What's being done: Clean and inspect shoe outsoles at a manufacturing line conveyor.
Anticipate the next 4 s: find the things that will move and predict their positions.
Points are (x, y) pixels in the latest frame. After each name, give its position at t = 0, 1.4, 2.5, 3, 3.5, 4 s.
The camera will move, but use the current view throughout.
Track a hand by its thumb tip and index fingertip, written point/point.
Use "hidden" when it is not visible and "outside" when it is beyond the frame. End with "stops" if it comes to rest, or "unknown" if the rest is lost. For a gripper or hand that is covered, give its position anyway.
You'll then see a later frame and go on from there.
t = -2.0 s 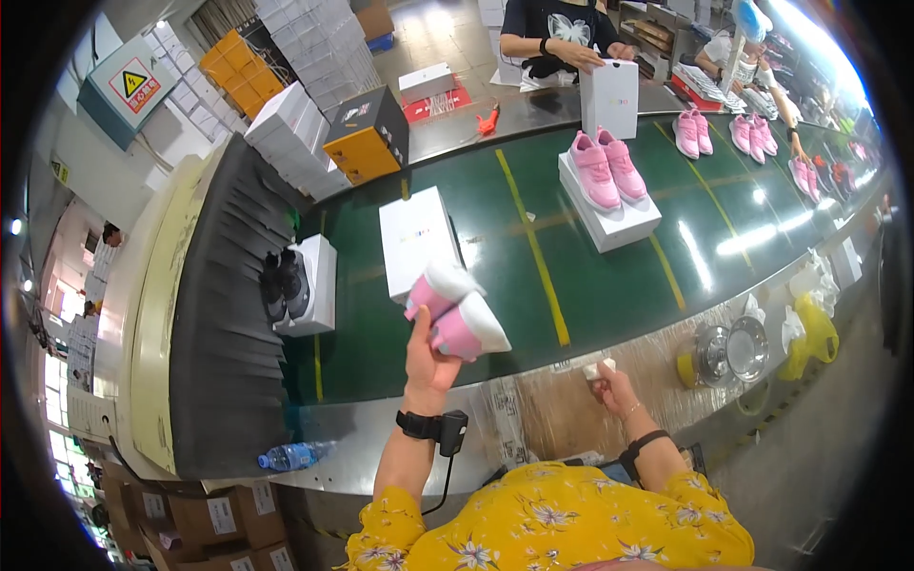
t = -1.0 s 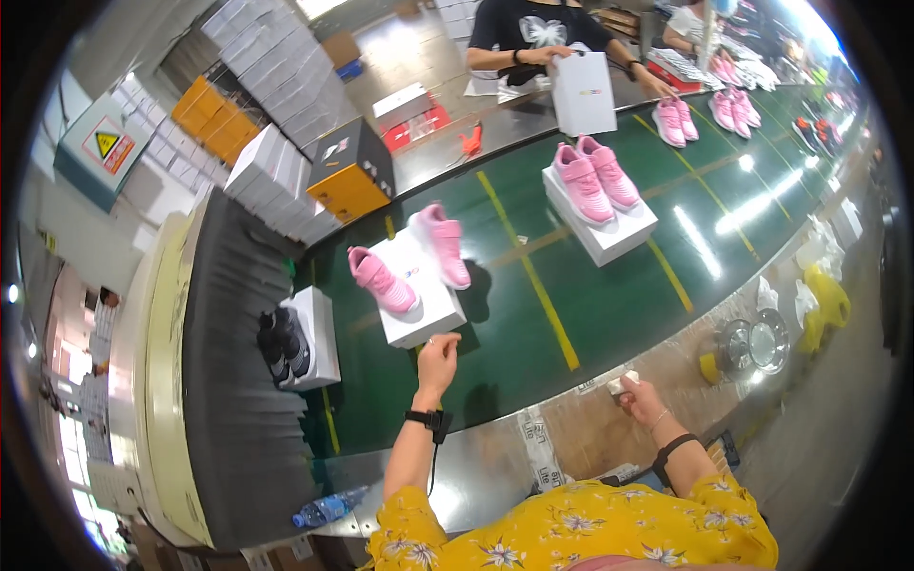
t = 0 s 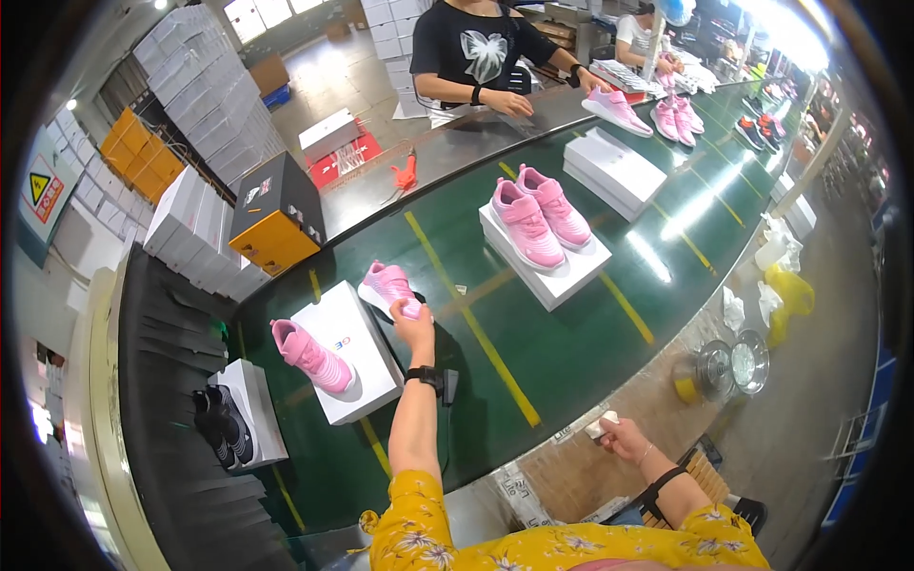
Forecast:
pink sneaker: (391, 291) (382, 406) stops
small white cleaning cloth: (601, 424) (597, 410) (602, 409) (608, 408) stops
left hand: (425, 305)/(403, 298) (531, 505)/(529, 514) (531, 495)/(530, 508) (532, 495)/(533, 508) stops
right hand: (602, 420)/(597, 424) (597, 408)/(596, 410) (604, 403)/(602, 408) (611, 401)/(610, 406) stops

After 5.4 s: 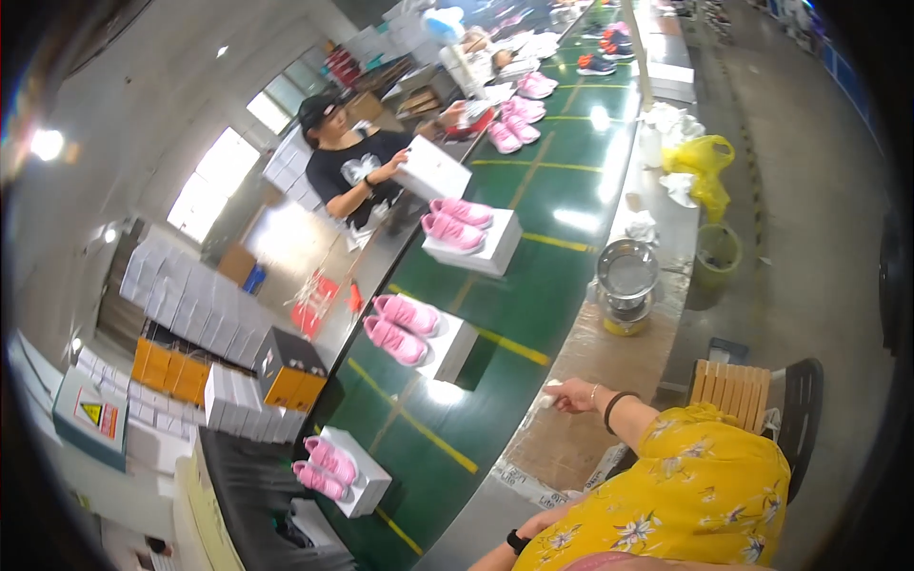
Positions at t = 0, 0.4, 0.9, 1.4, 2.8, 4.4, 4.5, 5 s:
small white cleaning cloth: (550, 394) (559, 391) (556, 390) (560, 384) (568, 379) (572, 371) (571, 370) (574, 378)
left hand: (589, 503)/(603, 484) (594, 495)/(611, 489) (594, 487)/(612, 483) (618, 480)/(634, 477) (584, 490)/(596, 492) (570, 479)/(572, 479) (571, 480)/(573, 480) (592, 491)/(609, 478)
right hand: (547, 388)/(552, 395) (551, 388)/(558, 397) (553, 384)/(558, 393) (556, 379)/(561, 386) (562, 373)/(565, 381) (570, 363)/(572, 372) (569, 361)/(571, 371) (572, 370)/(575, 377)

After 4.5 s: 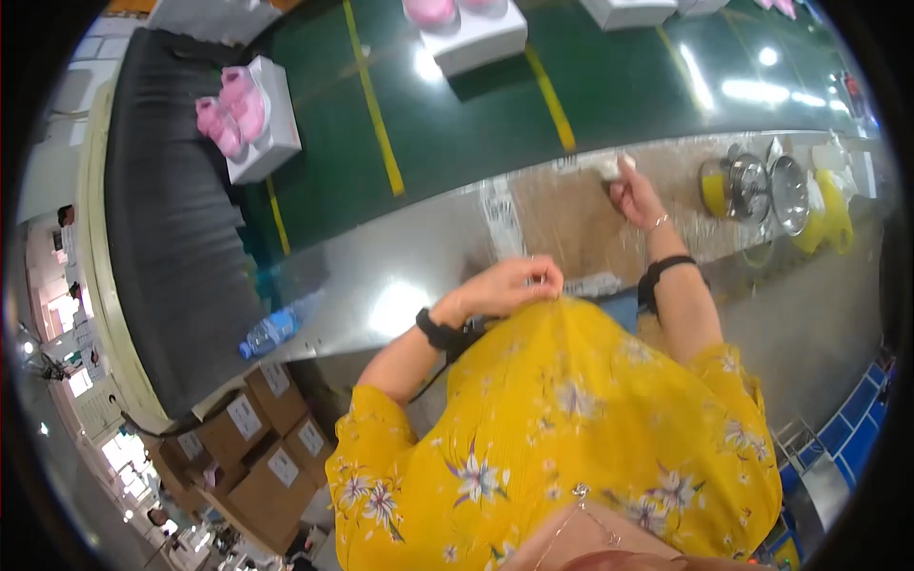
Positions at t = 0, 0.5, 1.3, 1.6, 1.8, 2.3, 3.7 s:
pink sneaker: (430, 11) (430, 11) (430, 11) (430, 11) (430, 11) (410, 13) (405, 136)
left hand: (553, 293)/(552, 293) (552, 317)/(567, 312) (524, 194)/(529, 175) (459, 19)/outside outside outside (381, 108)/(370, 119)

